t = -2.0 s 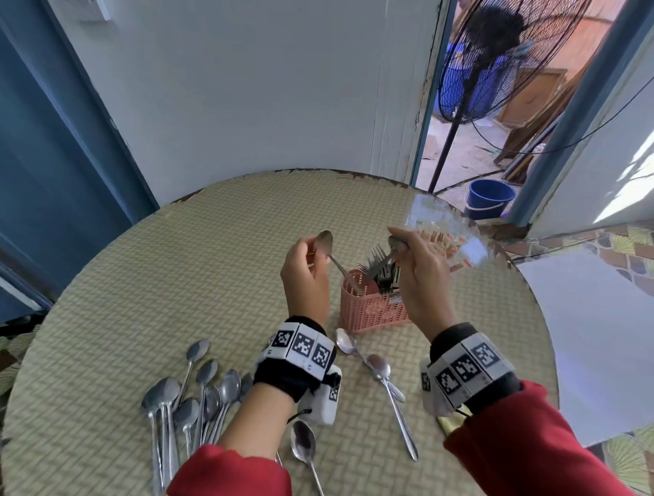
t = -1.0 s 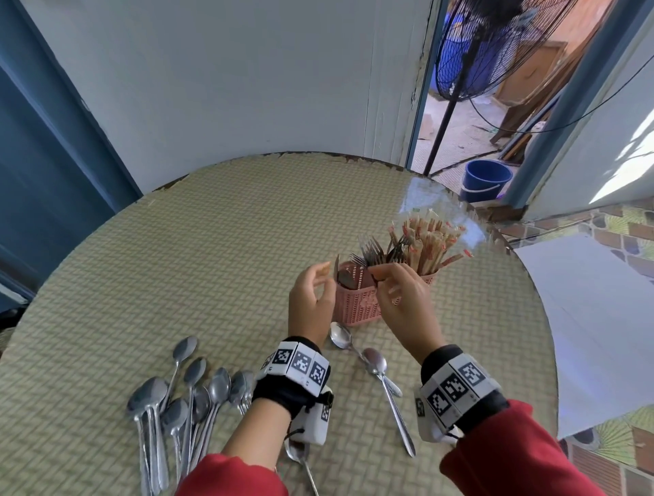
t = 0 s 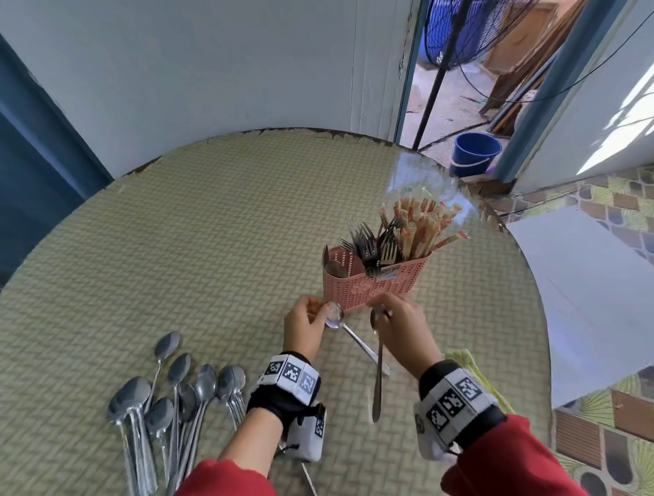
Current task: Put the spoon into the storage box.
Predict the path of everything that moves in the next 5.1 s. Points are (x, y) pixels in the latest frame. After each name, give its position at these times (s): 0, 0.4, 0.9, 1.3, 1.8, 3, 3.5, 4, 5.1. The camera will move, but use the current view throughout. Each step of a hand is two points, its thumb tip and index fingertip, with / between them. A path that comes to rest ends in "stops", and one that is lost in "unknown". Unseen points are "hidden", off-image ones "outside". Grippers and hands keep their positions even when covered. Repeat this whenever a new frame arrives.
metal spoon: (354, 335) (326, 271) (337, 267) hidden hidden hidden hidden hidden hidden
metal spoon: (379, 363) (407, 246) (362, 256) hidden hidden hidden hidden hidden hidden
metal spoon: (307, 476) (307, 476) (307, 476) (307, 476) (297, 494) (292, 390) (369, 262) (361, 260) hidden
metal spoon: (231, 394) (231, 394) (231, 394) (231, 394) (231, 394) (244, 354) (315, 248) (337, 258) hidden
metal spoon: hidden hidden hidden hidden (223, 387) (223, 387) (223, 387) (223, 387) (226, 356)
metal spoon: hidden hidden hidden hidden (203, 461) (203, 461) hidden hidden (249, 391)
left hand: (327, 304)/(324, 305) (291, 247)/(294, 234) (327, 257)/(329, 231) (299, 326)/(305, 301) (230, 431)/(231, 414) (262, 323)/(265, 318) (283, 221)/(288, 210) (335, 248)/(335, 224) (234, 350)/(235, 335)
right hand: (382, 311)/(368, 304) (432, 207)/(419, 198) (374, 253)/(362, 234) (354, 294)/(337, 285) (280, 426)/(277, 404) (324, 330)/(308, 324) (398, 213)/(379, 205) (369, 244)/(354, 225) (282, 363)/(289, 348)

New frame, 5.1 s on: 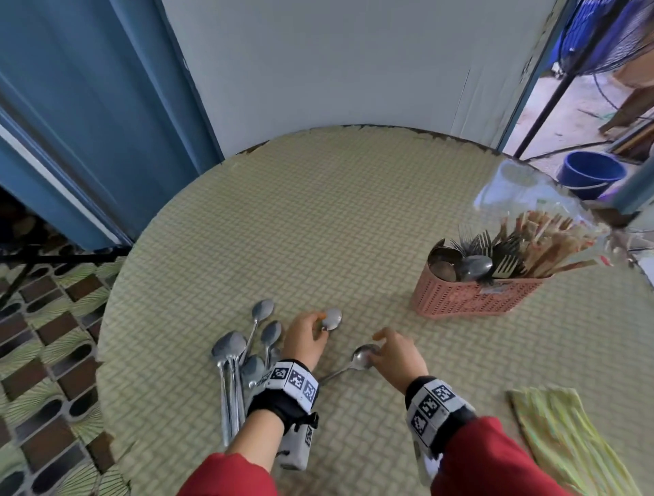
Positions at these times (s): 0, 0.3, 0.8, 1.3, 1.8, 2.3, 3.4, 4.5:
metal spoon: (319, 331) (324, 329) (366, 319) (458, 242) (463, 247) hidden hidden hidden
metal spoon: (342, 369) (349, 363) (416, 338) (643, 260) (543, 270) hidden hidden hidden
metal spoon: (223, 394) (223, 394) (223, 394) (223, 394) (223, 394) (223, 394) (224, 391) (191, 363)
bunch of metal spoons: (235, 385) (235, 385) (235, 385) (235, 385) (235, 385) (235, 385) (234, 386) (235, 362)
left hand: (325, 328)/(325, 314) (336, 332)/(333, 321) (373, 285)/(376, 285) (414, 207)/(419, 195) (455, 246)/(455, 224) (419, 305)/(416, 275) (215, 373)/(216, 371) (190, 354)/(186, 353)
right hand: (368, 352)/(374, 339) (378, 352)/(384, 349) (427, 288)/(419, 280) (579, 211)/(562, 189) (500, 252)/(491, 218) (477, 290)/(459, 270) (237, 366)/(238, 368) (224, 362)/(224, 368)

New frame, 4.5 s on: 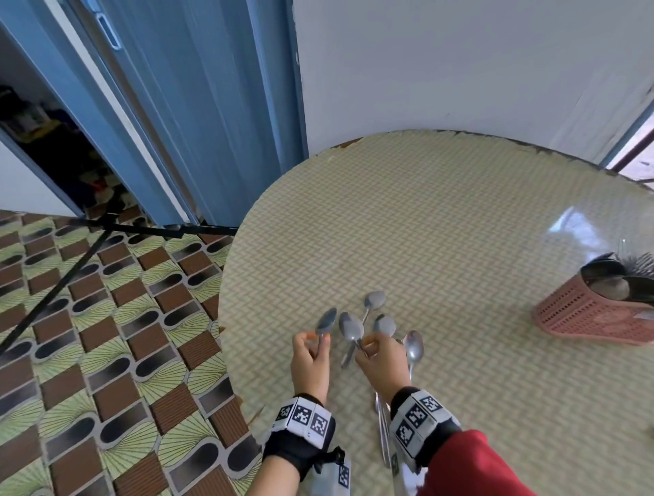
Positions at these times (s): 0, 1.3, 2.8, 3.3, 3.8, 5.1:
metal spoon: (319, 343) outside hidden hidden hidden hidden
bunch of metal spoons: (363, 348) outside hidden hidden hidden hidden
metal spoon: (372, 378) (372, 378) (372, 378) (360, 359) (374, 342) (566, 314)
metal spoon: (392, 382) (392, 382) (392, 382) (392, 382) (392, 382) (579, 328)
metal spoon: (411, 370) (411, 370) (411, 370) (411, 370) (463, 364) outside
metal spoon: hidden hidden hidden (427, 383) (427, 383) outside
left hand: (325, 333)/(318, 332) outside (427, 342)/(433, 337) (371, 355)/(368, 348) (373, 331)/(373, 334) (569, 279)/(568, 277)
right hand: (356, 346)/(358, 352) outside (474, 341)/(461, 334) (415, 340)/(417, 330) (450, 321)/(450, 312) outside

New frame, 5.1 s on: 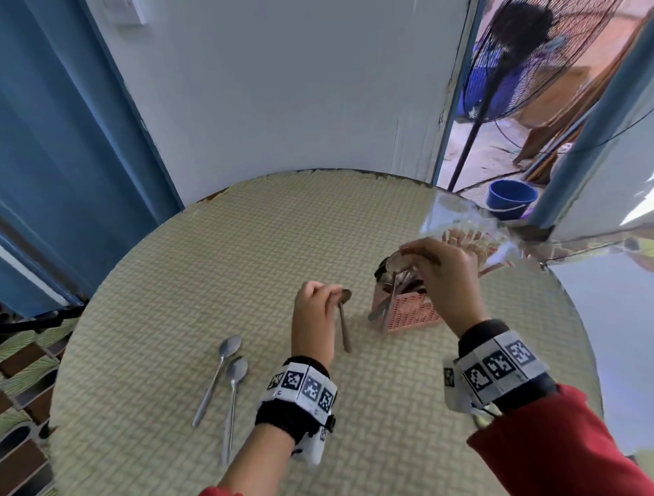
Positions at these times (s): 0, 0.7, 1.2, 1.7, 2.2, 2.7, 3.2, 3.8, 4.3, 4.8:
metal spoon: (343, 319) (400, 269) (405, 261) (409, 260) (396, 261) hidden hidden hidden hidden hidden
metal spoon: (346, 329) (392, 275) (417, 270) (424, 273) (427, 254) hidden hidden hidden hidden hidden
metal spoon: (393, 291) (431, 263) (424, 268) hidden hidden hidden hidden hidden hidden hidden
metal spoon: (385, 303) (494, 267) (467, 264) hidden hidden hidden hidden hidden hidden hidden
metal spoon: (216, 378) (216, 378) (216, 378) (216, 378) (216, 378) (216, 378) (221, 357) (231, 354) (276, 311) (391, 264)
metal spoon: (231, 407) (231, 407) (231, 407) (231, 407) (231, 407) (231, 407) (231, 407) (263, 392) (325, 301) (433, 255)
left hand: (336, 290)/(342, 288) (368, 240)/(365, 236) (379, 244)/(379, 235) (397, 241)/(400, 235) (384, 249)/(391, 232) (343, 298)/(339, 277) (215, 359)/(222, 348) (235, 354)/(233, 335) (271, 303)/(276, 299) (370, 243)/(376, 236)
right hand: (419, 256)/(404, 251) (449, 236)/(443, 233) (422, 263)/(417, 262) (419, 240)/(415, 242) (433, 243)/(419, 236) (381, 294)/(364, 282) (238, 362)/(242, 351) (259, 347)/(259, 343) (350, 273)/(335, 255) (464, 231)/(452, 225)

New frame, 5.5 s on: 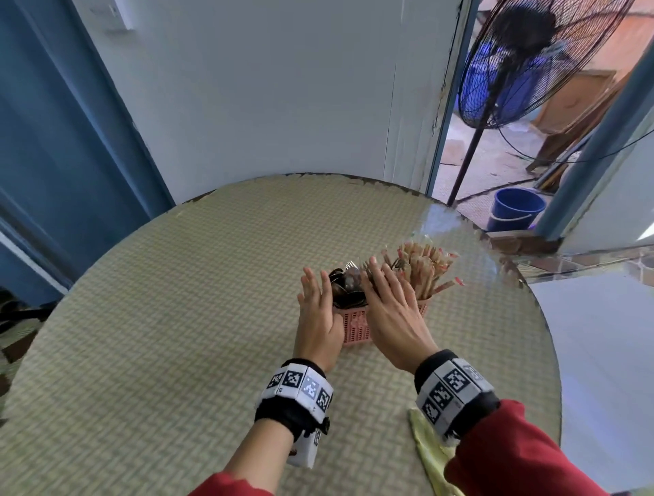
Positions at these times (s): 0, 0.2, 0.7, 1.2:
pink cutlery basket: (363, 324) (363, 324) (372, 319) (296, 294)
left hand: (331, 307)/(322, 265) (322, 321)/(307, 281) (344, 319)/(327, 300) (265, 299)/(254, 284)
right hand: (373, 311)/(363, 270) (424, 305)/(418, 275) (398, 320)/(416, 302) (328, 287)/(338, 281)

